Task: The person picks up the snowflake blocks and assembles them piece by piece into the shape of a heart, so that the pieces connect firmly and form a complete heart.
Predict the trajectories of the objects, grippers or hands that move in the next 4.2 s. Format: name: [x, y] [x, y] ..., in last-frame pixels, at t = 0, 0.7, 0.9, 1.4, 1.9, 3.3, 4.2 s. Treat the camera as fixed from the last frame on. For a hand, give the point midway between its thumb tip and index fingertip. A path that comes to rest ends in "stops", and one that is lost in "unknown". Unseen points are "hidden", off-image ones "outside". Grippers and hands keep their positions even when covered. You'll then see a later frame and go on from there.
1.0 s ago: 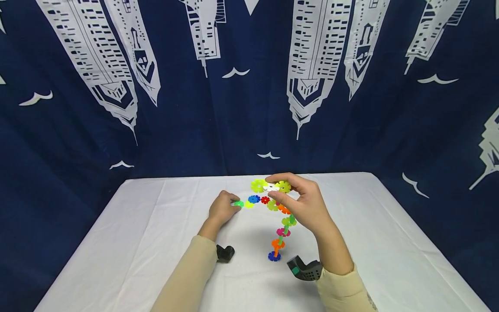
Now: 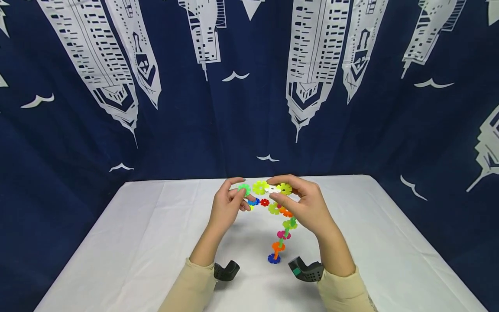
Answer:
multicolored snowflake block chain: [287, 216] [287, 220] [287, 220] [287, 224] [287, 225] [281, 226] [287, 219]
green snowflake block: [244, 189] [244, 187] [244, 189] [251, 195] [253, 196] [251, 195] [250, 184]
left hand: [252, 185] [254, 186] [255, 189] [262, 196] [265, 197] [264, 195] [252, 183]
right hand: [276, 190] [272, 191] [271, 192] [271, 198] [274, 202] [268, 199] [272, 189]

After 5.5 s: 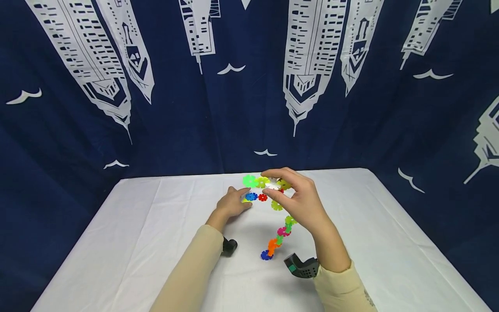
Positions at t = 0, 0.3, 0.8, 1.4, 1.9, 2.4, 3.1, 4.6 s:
green snowflake block: [250, 181] [250, 183] [248, 183] [249, 186] [251, 184] [258, 189] [262, 193] [260, 196]
light blue snowflake block: [249, 197] [249, 198] [246, 198] [240, 190] [241, 188] [242, 188] [248, 193] [252, 193]
left hand: [256, 197] [255, 199] [251, 199] [247, 192] [248, 191] [249, 190] [254, 193] [255, 194]
right hand: [269, 184] [268, 185] [267, 186] [269, 184] [270, 186] [271, 189] [269, 195] [266, 198]

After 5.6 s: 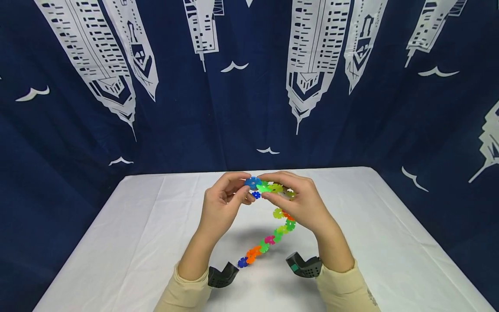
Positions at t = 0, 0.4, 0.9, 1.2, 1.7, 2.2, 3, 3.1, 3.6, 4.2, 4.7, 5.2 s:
multicolored snowflake block chain: [289, 218] [300, 214] [303, 212] [303, 212] [303, 214] [300, 215] [299, 216] [298, 216] [297, 216] [292, 219] [289, 217] [284, 221]
green snowflake block: [264, 186] [276, 180] [278, 180] [279, 179] [277, 181] [273, 184] [272, 186] [270, 188] [271, 191] [274, 194] [275, 190] hidden
light blue snowflake block: [253, 183] [266, 176] [269, 177] [270, 176] [268, 177] [264, 180] [263, 183] [261, 184] [261, 189] stops
yellow snowflake block: [249, 200] [249, 200] [249, 200] [249, 200] [248, 202] [238, 189] [246, 182] [246, 183] [248, 188] [253, 189] stops
left hand: [255, 183] [244, 182] [249, 193] [252, 196] [254, 203] [246, 192] [257, 181] [258, 182] [261, 188] stops
right hand: [267, 188] [278, 180] [282, 180] [282, 179] [280, 181] [276, 183] [276, 186] [275, 187] [273, 192] [273, 196] [272, 194] [269, 193]

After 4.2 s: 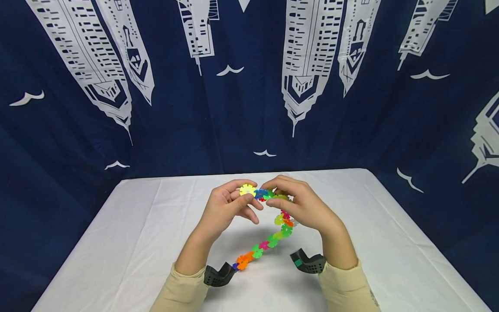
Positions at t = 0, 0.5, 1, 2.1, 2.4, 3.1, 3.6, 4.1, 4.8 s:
multicolored snowflake block chain: [288, 221] [285, 219] [280, 222] [298, 218] stops
green snowflake block: [270, 196] [270, 192] hidden [289, 183] stops
light blue snowflake block: [260, 194] [261, 192] [259, 192] [278, 182] [279, 184] [282, 182] stops
yellow snowflake block: [247, 191] [248, 190] [248, 191] [267, 181] [268, 183] [271, 179] stops
dark blue snowflake block: [253, 198] [253, 198] [253, 198] [253, 198] [253, 198] [252, 197] [251, 198] [243, 191] [245, 183]
left hand: [262, 193] [259, 189] [260, 191] [251, 187] [255, 194] [259, 197] [257, 199] [250, 194] [252, 182]
right hand: [269, 198] [268, 196] [265, 195] [282, 185] [282, 187] [285, 186] [285, 187] [285, 187] [281, 182]

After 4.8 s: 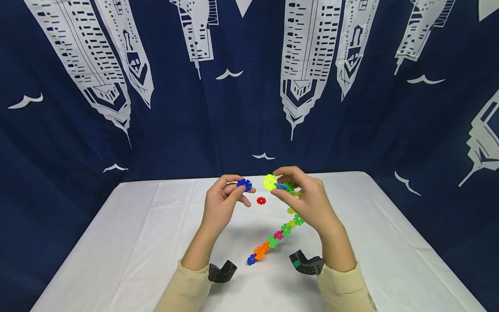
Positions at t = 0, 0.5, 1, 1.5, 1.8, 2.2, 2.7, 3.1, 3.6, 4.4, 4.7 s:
multicolored snowflake block chain: [298, 219] [293, 225] [294, 227] [294, 231] [295, 231] [299, 231] [306, 227] stops
green snowflake block: [289, 188] [281, 194] [282, 196] [283, 199] [284, 200] [288, 198] [295, 195] stops
light blue snowflake block: [281, 185] [273, 192] [273, 196] [273, 197] [274, 197] [279, 194] [287, 191] stops
yellow snowflake block: [270, 182] [262, 190] [262, 194] [261, 197] [261, 196] [268, 193] [275, 189] [281, 185] stops
dark blue snowflake block: [244, 185] [246, 189] [249, 191] [251, 194] [251, 193] [256, 189] [265, 184] [271, 180] stops
red snowflake block: [261, 200] [261, 200] [261, 200] [261, 200] [261, 200] [261, 200] [261, 200] [261, 200] [261, 200] [258, 206] [251, 207]
left hand: [251, 185] [255, 188] [258, 192] [259, 195] [259, 194] [251, 186] [261, 194] [265, 196] [268, 199] [265, 207] [259, 206]
right hand: [279, 185] [269, 191] [266, 197] [265, 200] [264, 200] [268, 196] [277, 190] stops

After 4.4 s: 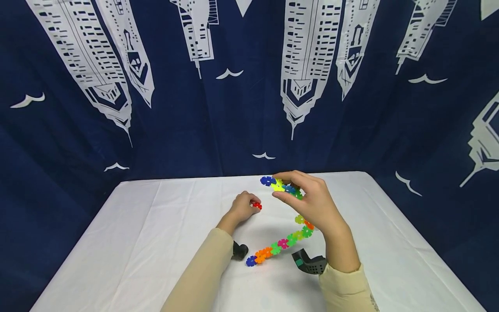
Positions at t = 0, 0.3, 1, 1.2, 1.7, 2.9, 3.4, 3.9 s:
multicolored snowflake block chain: [308, 225] [308, 226] [305, 227] [303, 227] [295, 230] [297, 231] [295, 234] [296, 236]
green snowflake block: [298, 194] [298, 194] [295, 196] [293, 197] [289, 197] [286, 202] [281, 202] [280, 204]
light blue snowflake block: [289, 189] [290, 190] [287, 191] [285, 191] [282, 193] [278, 198] [274, 199] hidden
yellow snowflake block: [278, 185] [279, 186] [275, 188] [274, 188] [270, 189] [267, 195] [264, 196] [262, 198]
dark blue snowflake block: [268, 180] [268, 181] [266, 183] [264, 184] [260, 185] [257, 191] [253, 191] [252, 193]
red snowflake block: [257, 205] [251, 206] [239, 209] [235, 200] [235, 187] [240, 192] [236, 191] [236, 192]
left hand: [265, 207] [259, 206] [246, 208] [242, 198] [246, 183] [253, 189] stops
right hand: [279, 188] [279, 188] [276, 189] [274, 190] [270, 191] [265, 196] [262, 197] [260, 199]

